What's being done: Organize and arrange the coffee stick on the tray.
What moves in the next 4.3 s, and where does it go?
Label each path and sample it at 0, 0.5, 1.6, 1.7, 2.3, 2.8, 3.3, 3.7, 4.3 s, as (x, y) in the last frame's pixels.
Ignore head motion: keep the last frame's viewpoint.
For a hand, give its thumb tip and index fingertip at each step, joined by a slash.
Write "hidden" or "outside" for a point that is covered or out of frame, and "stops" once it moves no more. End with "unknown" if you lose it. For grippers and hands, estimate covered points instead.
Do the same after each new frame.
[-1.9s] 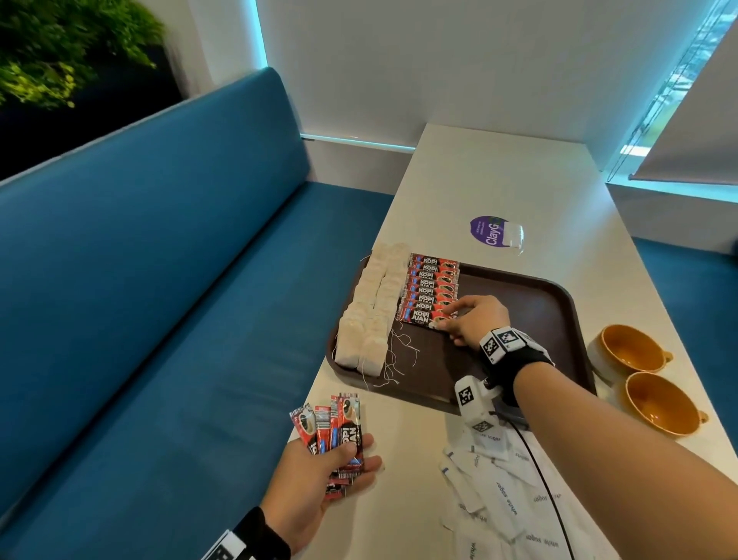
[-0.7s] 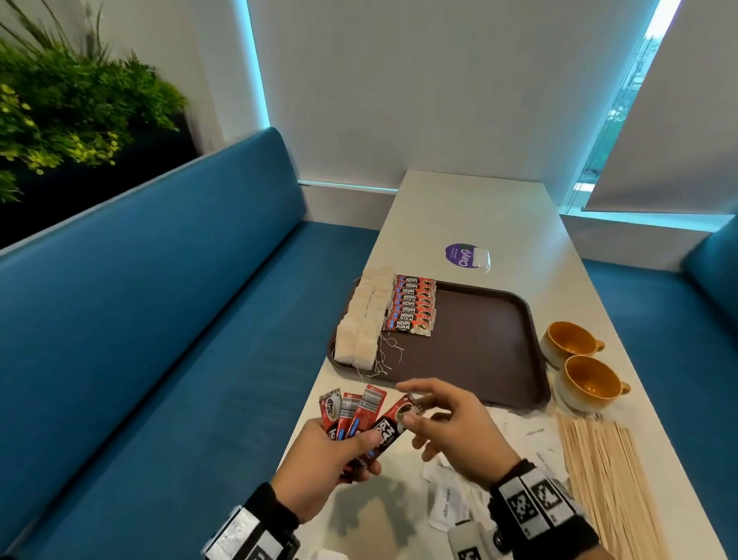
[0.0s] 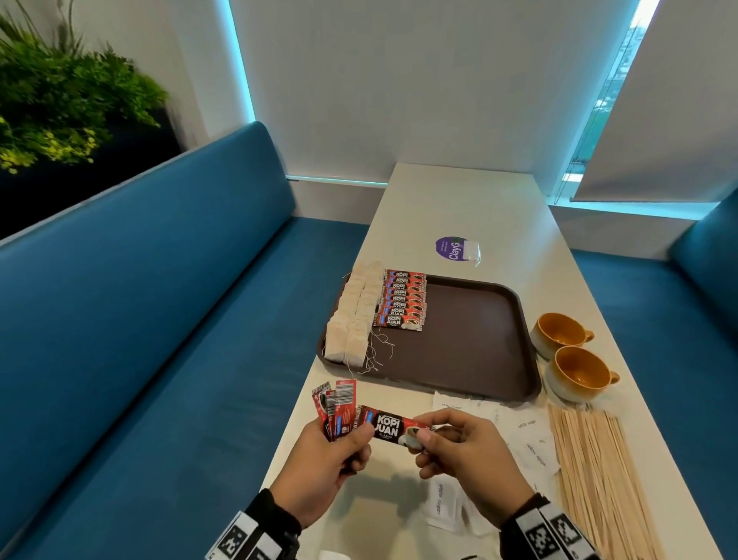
red and black coffee stick: (392, 428) (421, 338) (399, 330) stops
red and black coffee stick: hidden hidden hidden hidden (384, 442) (397, 450) (414, 436) (421, 344) (395, 338)
bunch of coffee sticks: (337, 410) (342, 412) (338, 410) (336, 410) (340, 434) (327, 429) (314, 423) (322, 430) (333, 417)
left hand: (370, 424)/(371, 424) (356, 440)/(367, 419) (357, 431)/(363, 417) (351, 429)/(361, 417) (360, 431)/(379, 441) (378, 461)/(372, 438) (353, 431)/(349, 431) (339, 457)/(352, 424) (348, 435)/(356, 426)
right hand: (420, 435)/(415, 429) (438, 349)/(436, 341) (416, 322)/(428, 326) (414, 325)/(422, 331) (413, 448)/(410, 436) (436, 466)/(423, 457) (440, 447)/(439, 438) (441, 354)/(441, 348) (410, 343)/(416, 334)

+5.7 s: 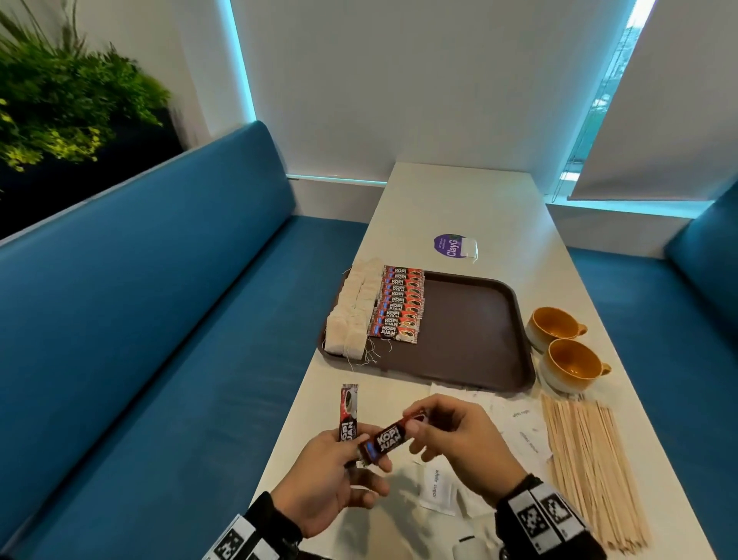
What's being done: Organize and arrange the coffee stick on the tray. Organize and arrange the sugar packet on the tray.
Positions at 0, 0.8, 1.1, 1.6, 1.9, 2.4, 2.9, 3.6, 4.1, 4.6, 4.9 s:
red and black coffee stick: (391, 438) (415, 421) (417, 356) (391, 335) (389, 334) (390, 327) (390, 327) (390, 327) hidden hidden hidden
red and black coffee stick: (348, 420) (348, 418) (334, 415) (348, 363) (367, 360) (380, 349) (396, 346) stops
pile of white sugar packets: (487, 441) (487, 441) (487, 441) (487, 441) (487, 441) (487, 441) (487, 441) (487, 441) (487, 441) (493, 463) (490, 464)
left hand: (371, 440)/(384, 440) (377, 443)/(376, 428) (329, 433)/(336, 415) (331, 359)/(338, 350) (347, 355)/(337, 344) (360, 351)/(351, 342) (372, 347)/(376, 345) (380, 356)/(381, 345) (429, 391)/(435, 375) (536, 528)/(552, 446) (533, 531)/(539, 445)
right hand: (409, 427)/(407, 418) (437, 432)/(430, 422) (438, 366)/(440, 355) (410, 339)/(409, 329) (404, 340)/(408, 330) (410, 317)/(413, 329) (419, 350)/(420, 345) (410, 352)/(420, 346) (495, 348)/(497, 343) (547, 496)/(544, 477) (553, 495)/(544, 480)

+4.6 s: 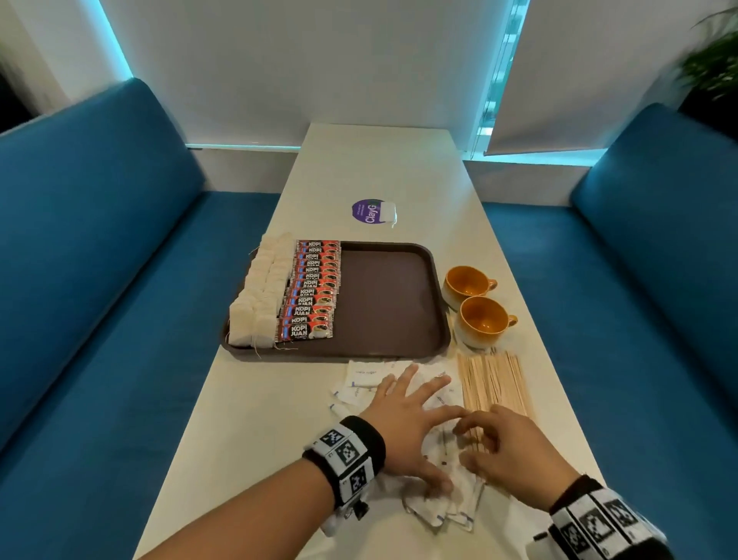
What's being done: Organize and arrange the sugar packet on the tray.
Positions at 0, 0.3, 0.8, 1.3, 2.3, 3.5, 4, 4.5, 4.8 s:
pile of white sugar packets: (409, 433) (406, 434) (333, 445) (320, 454) (302, 458) stops
stack of white sugar packets: hidden hidden hidden hidden hidden (301, 468) (266, 484) (277, 490) (248, 437)
white sugar packet: hidden hidden (458, 490) (436, 495) (482, 471) (307, 448) hidden hidden hidden
left hand: (449, 489)/(464, 405) (447, 491)/(453, 405) (395, 507)/(396, 411) (387, 509)/(386, 413) (425, 510)/(424, 483) (332, 460)/(344, 421) (302, 505)/(274, 479) (300, 510)/(274, 502) (253, 438)/(257, 430)
right hand: (459, 455)/(455, 437) (465, 452)/(457, 439) (446, 501)/(446, 448) (427, 483)/(421, 460) (491, 480)/(488, 456) (318, 453)/(317, 437) (327, 461)/(358, 435) (335, 466)/(349, 435) (340, 462)/(350, 448)

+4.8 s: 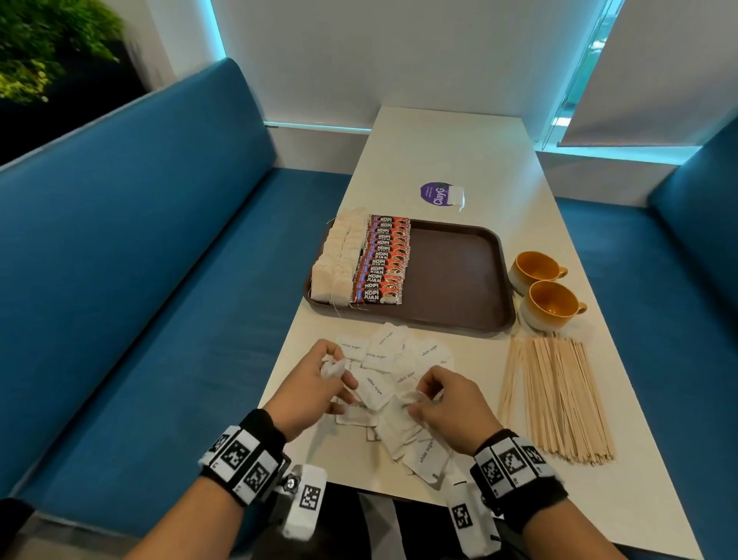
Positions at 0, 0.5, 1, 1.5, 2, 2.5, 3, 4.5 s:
stack of white sugar packets: (336, 372) (338, 368) (340, 365) (317, 405) (374, 423) (334, 422) (333, 435) (377, 427)
white sugar packet: (412, 398) (462, 389) (407, 414) (400, 415) (387, 405) hidden hidden hidden
white sugar packet: hidden hidden hidden hidden hidden (436, 403) (448, 398) (377, 414)
left hand: (339, 374)/(343, 368) (382, 388)/(359, 365) (358, 371)/(346, 374) (338, 381)/(336, 376) (390, 387)/(410, 395) (357, 410)/(354, 395) (356, 421)/(352, 409) (391, 399)/(402, 391)
right hand: (410, 407)/(420, 397) (461, 388)/(454, 386) (408, 430)/(398, 396) (405, 419)/(400, 407) (377, 422)/(385, 411) (419, 408)/(444, 386) (446, 395)/(452, 402) (381, 423)/(388, 399)

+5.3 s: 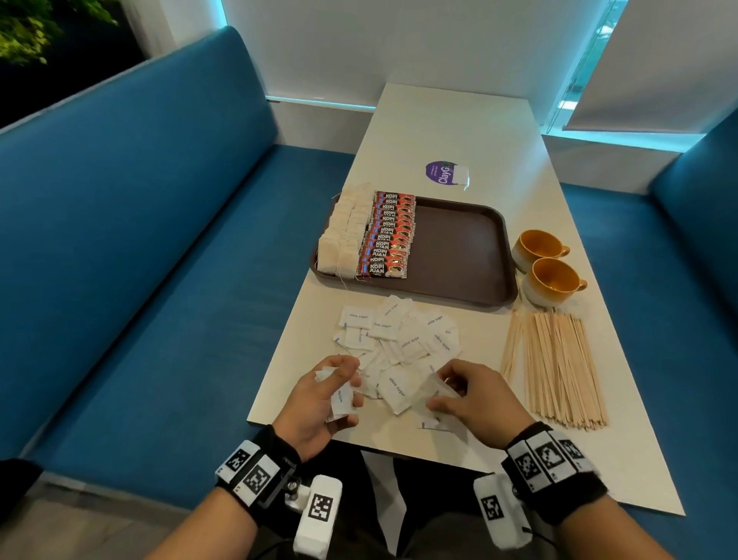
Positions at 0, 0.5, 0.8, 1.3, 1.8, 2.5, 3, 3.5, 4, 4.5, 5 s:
stack of white sugar packets: (338, 394) (337, 395) (340, 393) (385, 394) (350, 385) (345, 390) (345, 390) (351, 391) (390, 388) (367, 376) (335, 364)
white sugar packet: (434, 396) (397, 387) (402, 383) (387, 382) hidden hidden hidden hidden hidden hidden hidden
white sugar packet: hidden hidden hidden hidden (445, 372) (454, 360) (442, 411) (435, 412) (394, 379) hidden hidden
white sugar packet: hidden hidden hidden hidden hidden hidden hidden hidden hidden (447, 337) (432, 334)
left hand: (357, 360)/(357, 362) (355, 365)/(353, 367) (355, 361)/(356, 364) (378, 354)/(408, 363) (366, 391)/(368, 357) (371, 382)/(366, 360) (371, 382)/(365, 361) (370, 368)/(368, 360) (373, 349)/(404, 358) (388, 378)/(383, 354) (353, 343)/(347, 345)
right hand: (427, 406)/(435, 386) (390, 407)/(396, 361) (401, 405)/(413, 389) (378, 392)/(375, 369) (434, 360)/(456, 352) (452, 360)/(460, 358) (441, 435)/(436, 389) (441, 428)/(440, 402) (392, 397)/(399, 375) (431, 338)/(450, 330) (432, 341)/(436, 330)

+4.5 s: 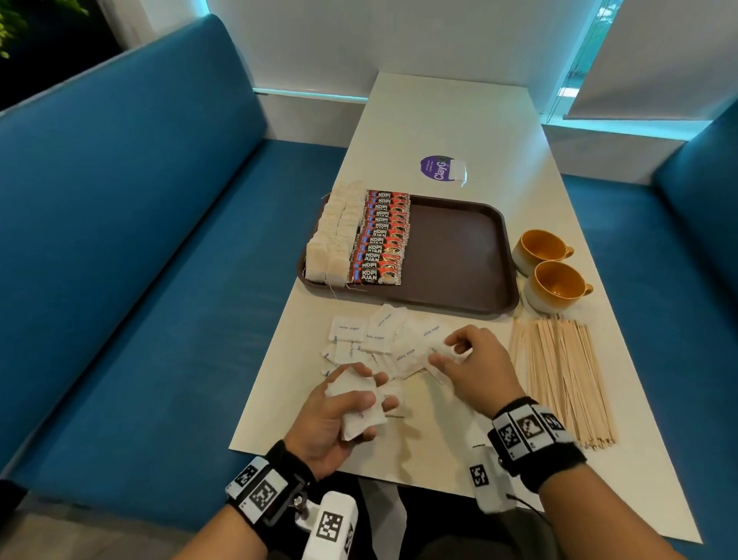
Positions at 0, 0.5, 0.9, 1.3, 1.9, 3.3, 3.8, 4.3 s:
stack of white sugar packets: (356, 402) (321, 389) (320, 392) (320, 393) (368, 393) (408, 366) (405, 373) (401, 376)
white sugar packet: (444, 352) (428, 349) (407, 355) (419, 372) (383, 372) hidden hidden hidden
white sugar packet: hidden hidden hidden hidden hidden (443, 324) (427, 342) (437, 361)
left hand: (380, 404)/(374, 376) (340, 367)/(336, 365) (335, 365)/(337, 365) (333, 364)/(337, 364) (381, 382)/(388, 353) (414, 331)/(427, 352) (434, 371)/(441, 349) (433, 379)/(438, 350)
right hand: (427, 353)/(447, 344) (428, 357)/(432, 345) (409, 367)/(405, 339) (422, 380)/(432, 368) (379, 396)/(391, 370) (459, 342)/(458, 331) (458, 364)/(454, 360) (447, 362)/(440, 360)

